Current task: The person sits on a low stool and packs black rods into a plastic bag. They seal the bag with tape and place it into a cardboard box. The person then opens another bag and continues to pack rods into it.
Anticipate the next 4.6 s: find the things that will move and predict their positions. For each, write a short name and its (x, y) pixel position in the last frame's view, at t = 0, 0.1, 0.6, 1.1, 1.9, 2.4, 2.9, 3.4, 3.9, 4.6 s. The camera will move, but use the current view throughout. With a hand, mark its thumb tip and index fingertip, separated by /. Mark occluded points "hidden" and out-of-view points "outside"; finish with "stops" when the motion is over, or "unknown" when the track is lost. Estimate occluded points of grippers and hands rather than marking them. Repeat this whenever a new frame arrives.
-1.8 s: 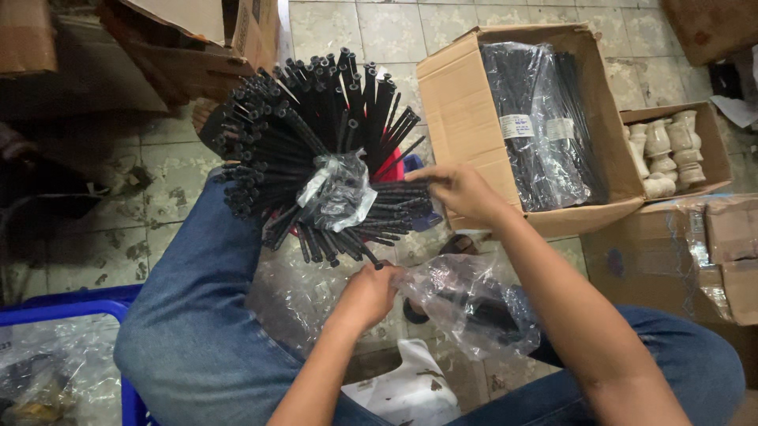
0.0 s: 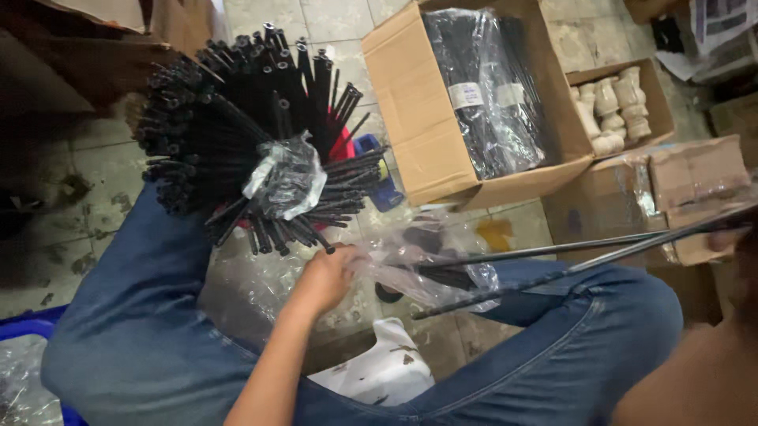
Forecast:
clear plastic bag: (420, 260) (420, 264) (430, 266) (428, 280) (417, 239) (416, 244) (416, 273) (432, 251) (421, 274) (414, 274)
pair of black rods: (598, 251) (582, 254) (543, 228) (556, 221) (433, 244) hidden hidden hidden hidden hidden
pair of black rods: hidden hidden hidden hidden hidden hidden hidden hidden (357, 163) (380, 126)
left hand: (350, 270)/(365, 256) (347, 272)/(361, 258) (353, 268)/(363, 258) (351, 274)/(367, 255) (355, 272)/(369, 255) (353, 262)/(361, 253) (357, 268)/(368, 261) (368, 285)/(388, 274) (362, 296)/(370, 286) (361, 294)/(368, 292)
right hand: (728, 219)/(699, 236) (732, 205)/(714, 214) (615, 182)/(606, 214) (577, 195)/(573, 203) (423, 257)/(422, 247) (411, 255)/(415, 237) (422, 271)/(408, 264) (484, 233)/(462, 207) (382, 174)/(360, 141) (391, 109)/(391, 95)

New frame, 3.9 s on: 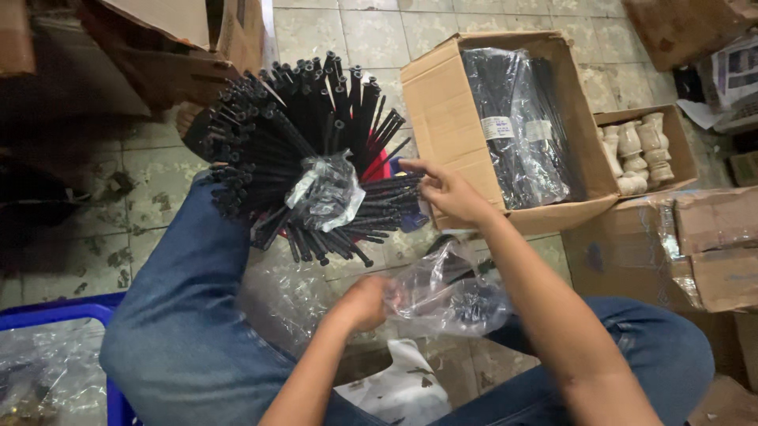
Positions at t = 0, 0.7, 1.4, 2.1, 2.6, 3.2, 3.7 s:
clear plastic bag: (448, 293) (440, 293) (446, 287) (444, 277) (443, 280) (444, 283) (428, 292)
pair of black rods: (397, 181) (421, 148) (616, 168) (601, 243) (606, 244) (532, 246) (446, 269)
left hand: (388, 310)/(395, 301) (386, 308)/(393, 306) (374, 303)/(389, 304) (375, 305)/(390, 307) (362, 311)/(390, 306) (400, 317)/(410, 294) (404, 295)/(408, 288)
right hand: (420, 193)/(402, 160) (434, 133)/(435, 120) (743, 182)/(751, 180) (694, 191)/(711, 192) (736, 198)/(733, 223) (541, 217)/(550, 228) (431, 279)/(431, 268)

